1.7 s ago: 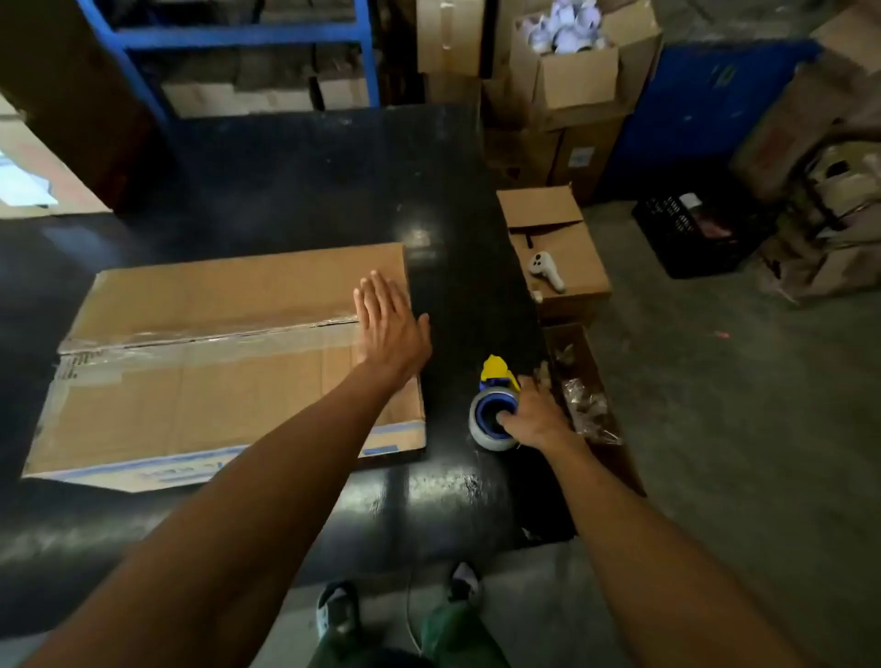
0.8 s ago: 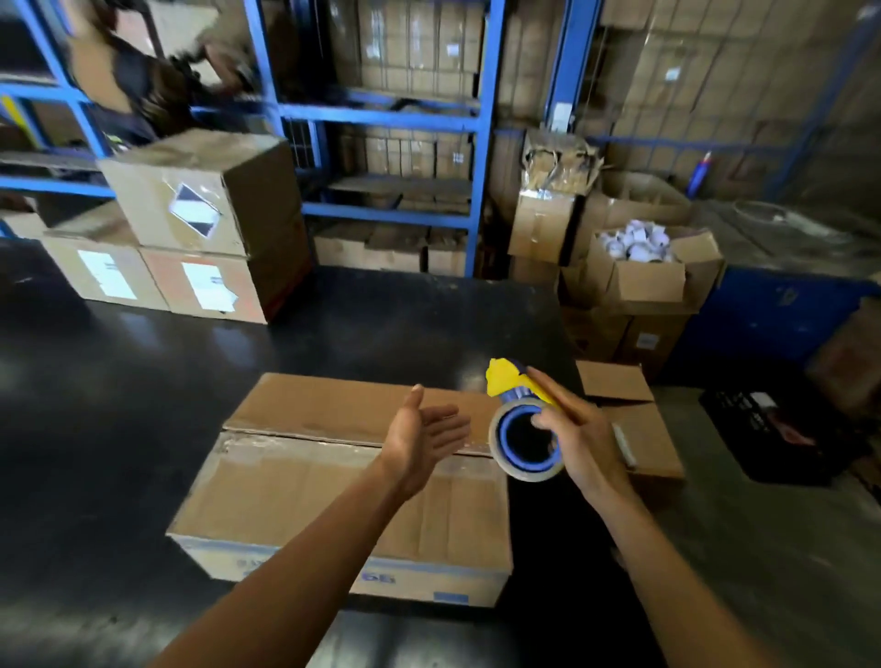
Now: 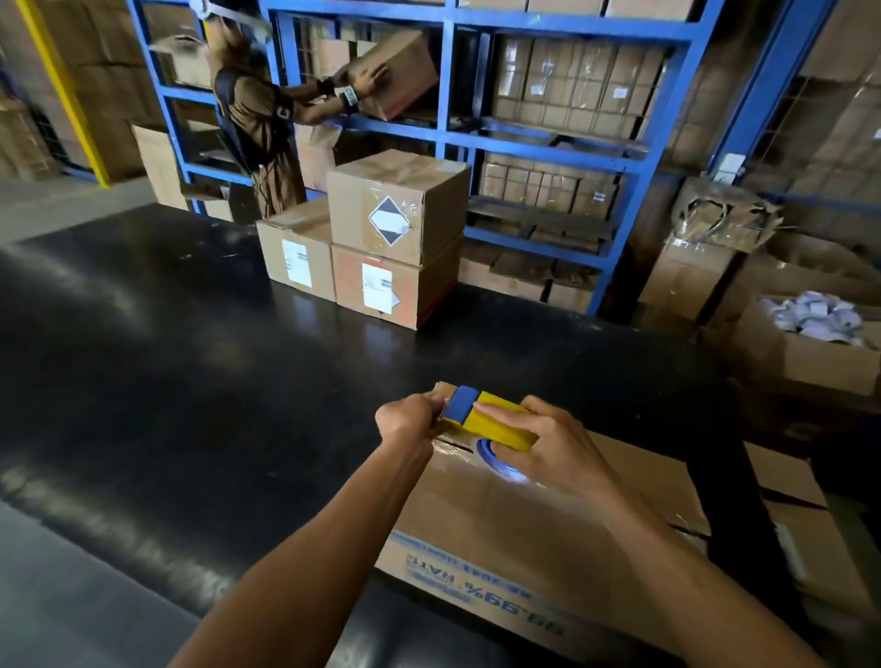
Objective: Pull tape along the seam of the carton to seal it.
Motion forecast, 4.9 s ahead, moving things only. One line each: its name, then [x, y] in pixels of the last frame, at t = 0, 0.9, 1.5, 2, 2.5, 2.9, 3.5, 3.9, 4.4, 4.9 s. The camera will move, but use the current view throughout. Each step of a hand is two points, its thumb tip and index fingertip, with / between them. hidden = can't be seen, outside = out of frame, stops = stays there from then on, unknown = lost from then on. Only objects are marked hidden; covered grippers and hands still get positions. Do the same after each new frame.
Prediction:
yellow and blue tape dispenser: [493, 428] [501, 449] [498, 450] [547, 465] [580, 479] [587, 483] [680, 514] [691, 519] [767, 557] [786, 542]
left hand: [436, 405]/[438, 403] [403, 436]/[409, 428] [449, 442]/[443, 412] [449, 453]/[448, 416] [555, 502]/[519, 466] [553, 512]/[531, 448] [632, 548]/[592, 470] [645, 553]/[607, 475] [649, 553]/[613, 474] [717, 530]/[649, 478]
right hand: [495, 445]/[480, 398] [494, 455]/[482, 433] [491, 455]/[475, 427] [541, 474]/[521, 448] [572, 489]/[552, 462] [579, 490]/[556, 463] [677, 520]/[641, 491] [694, 528]/[657, 497] [773, 580]/[729, 540] [779, 542]/[754, 508]

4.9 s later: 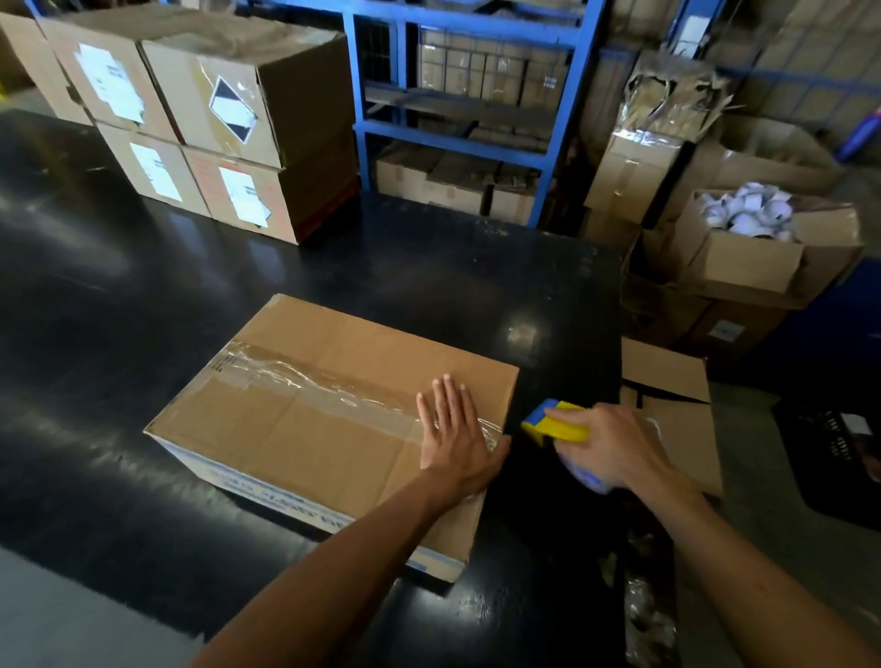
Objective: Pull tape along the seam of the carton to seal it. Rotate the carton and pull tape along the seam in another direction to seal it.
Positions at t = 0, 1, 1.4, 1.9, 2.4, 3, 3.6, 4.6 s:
brown cardboard carton with blue print: [337, 427] [425, 420] [414, 413] [428, 411] stops
yellow and blue tape dispenser: [564, 438] [441, 460] [415, 507] [342, 514] [366, 547] [400, 531] stops
left hand: [509, 431]/[460, 384] [420, 540]/[450, 477] [423, 521]/[452, 467] [330, 441]/[339, 454] [270, 454]/[269, 452] [283, 474]/[284, 466] [294, 477]/[294, 469] [351, 511]/[380, 461]
right hand: [556, 439]/[545, 408] [434, 446]/[447, 405] [402, 500]/[433, 447] [337, 541]/[344, 472] [361, 586]/[358, 507] [384, 573]/[384, 512] [391, 586]/[391, 527] [396, 605]/[388, 536]

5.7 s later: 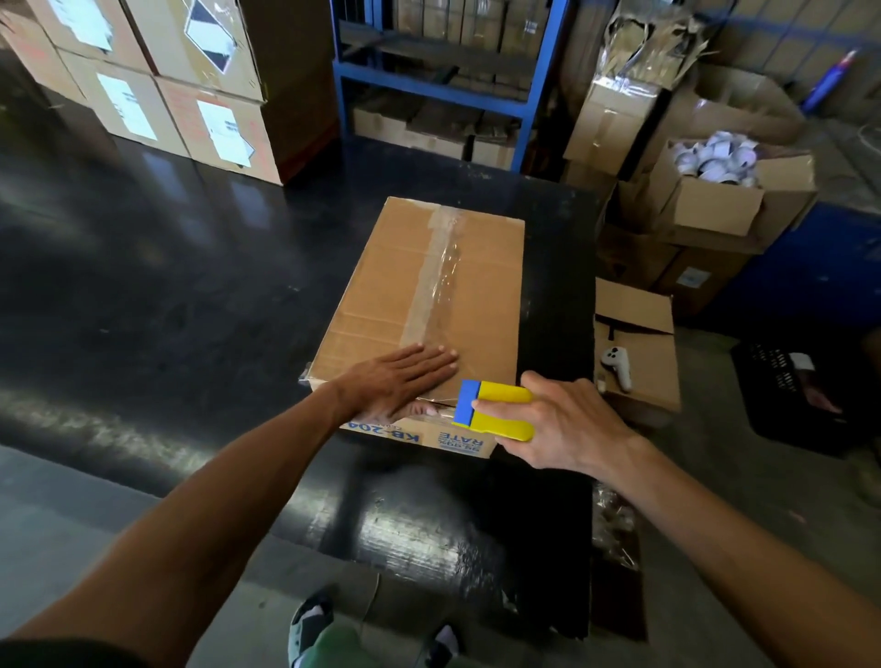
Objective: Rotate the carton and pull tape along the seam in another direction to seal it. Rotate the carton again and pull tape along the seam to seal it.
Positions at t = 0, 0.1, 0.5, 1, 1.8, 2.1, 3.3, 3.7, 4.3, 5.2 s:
brown cardboard carton with blue print: [424, 320] [424, 320] [424, 320] [424, 320] [424, 320] [405, 324] [367, 325] [332, 319] [339, 317] [388, 322]
yellow and blue tape dispenser: [500, 410] [528, 416] [556, 428] [536, 440] [571, 404] [556, 382] [477, 347] [490, 350] [514, 359] [428, 357]
left hand: [431, 405]/[450, 359] [431, 405]/[449, 359] [451, 414]/[466, 368] [471, 426]/[469, 375] [525, 393]/[477, 338] [482, 397]/[444, 342] [401, 391]/[430, 328] [322, 381]/[375, 340] [422, 415]/[426, 339] [380, 403]/[407, 363]
right hand: [504, 452]/[481, 409] [531, 451]/[508, 409] [569, 473]/[543, 425] [546, 487]/[529, 440] [556, 421]/[561, 381] [541, 375]/[557, 344] [466, 324]/[495, 307] [480, 325]/[511, 314] [507, 338]/[531, 322] [412, 358]/[431, 319]

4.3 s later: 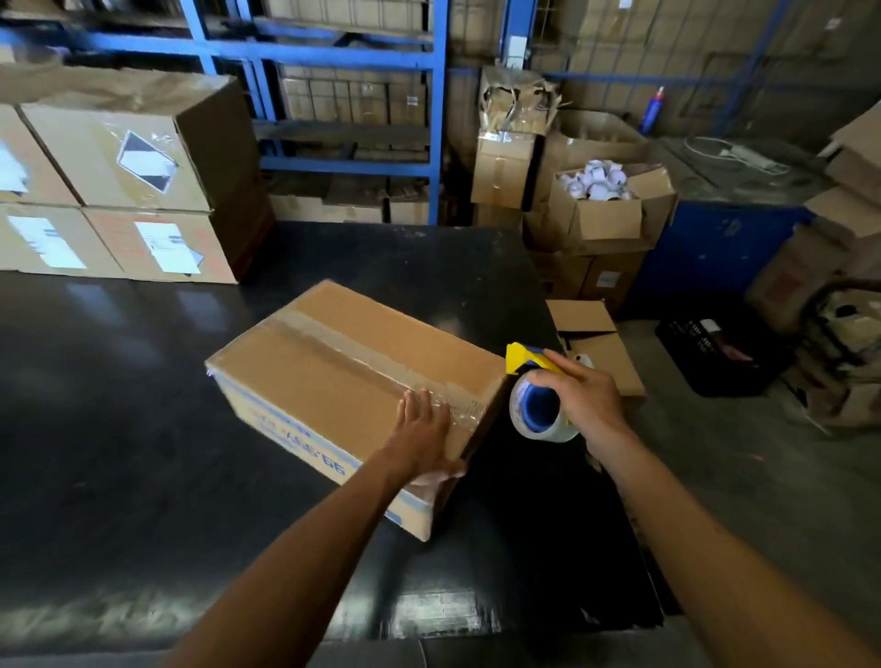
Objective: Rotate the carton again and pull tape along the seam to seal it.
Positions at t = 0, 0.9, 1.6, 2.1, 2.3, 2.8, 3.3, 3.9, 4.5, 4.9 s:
brown cardboard carton with blue print: [355, 397] [406, 388] stops
yellow and blue tape dispenser: [540, 391] [473, 411] [425, 428] [438, 445] [420, 460] [409, 469] [404, 468] [403, 468] [494, 465] [506, 461]
left hand: [466, 466]/[444, 395] [426, 467]/[436, 421] [390, 407]/[392, 407] [323, 438]/[310, 437] [316, 449]/[299, 439] [310, 467]/[290, 454] [312, 467]/[279, 459] [358, 475]/[367, 433] [352, 476]/[360, 431] [392, 474]/[397, 421]
right hand: [531, 374]/[541, 356] [461, 415]/[463, 376] [428, 454]/[419, 402] [448, 477]/[419, 427] [428, 492]/[403, 461] [422, 517]/[396, 477] [414, 514]/[391, 479] [417, 519]/[392, 478] [511, 505]/[475, 463] [529, 505]/[492, 467]

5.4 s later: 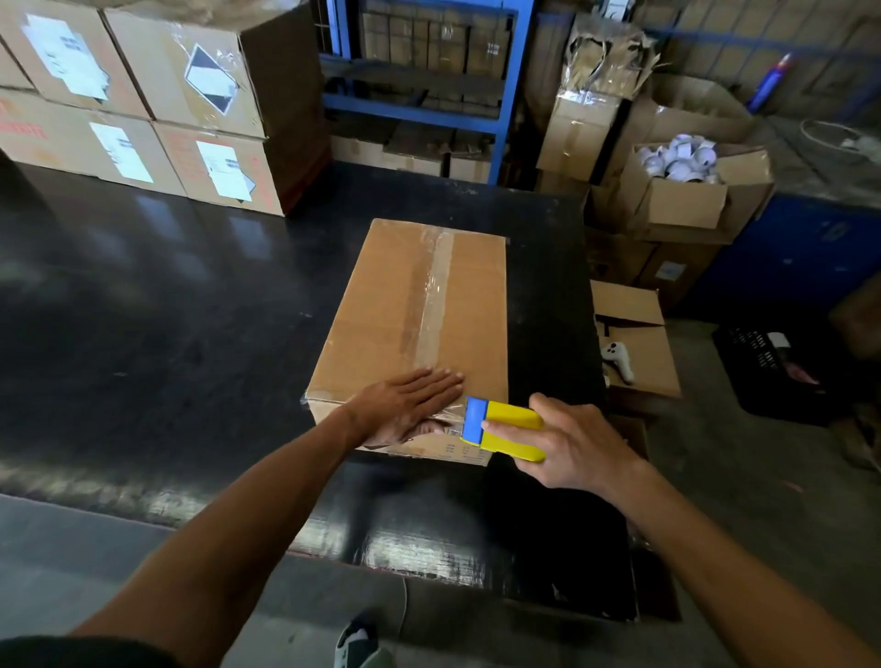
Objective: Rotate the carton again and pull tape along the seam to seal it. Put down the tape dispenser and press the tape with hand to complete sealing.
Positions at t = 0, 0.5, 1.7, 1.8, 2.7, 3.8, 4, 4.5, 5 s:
brown cardboard carton with blue print: [420, 337] [420, 337] [420, 337] [420, 337] [420, 337] [390, 332] [406, 343] [394, 328] [396, 317]
yellow and blue tape dispenser: [509, 430] [553, 429] [562, 414] [559, 415] [548, 461] stops
left hand: [441, 423]/[455, 382] [442, 424]/[457, 381] [519, 393]/[488, 349] [520, 387]/[477, 343] [515, 405]/[469, 355] [436, 433]/[400, 354] [340, 450]/[362, 355] [353, 387]/[340, 324] [350, 368]/[346, 311]
right hand: [521, 470]/[494, 424] [569, 471]/[540, 425] [547, 427]/[549, 393] [543, 428]/[547, 394] [561, 454]/[562, 471] [431, 379]/[445, 354] [425, 373]/[429, 348] [408, 364]/[433, 327] [402, 352]/[433, 320]

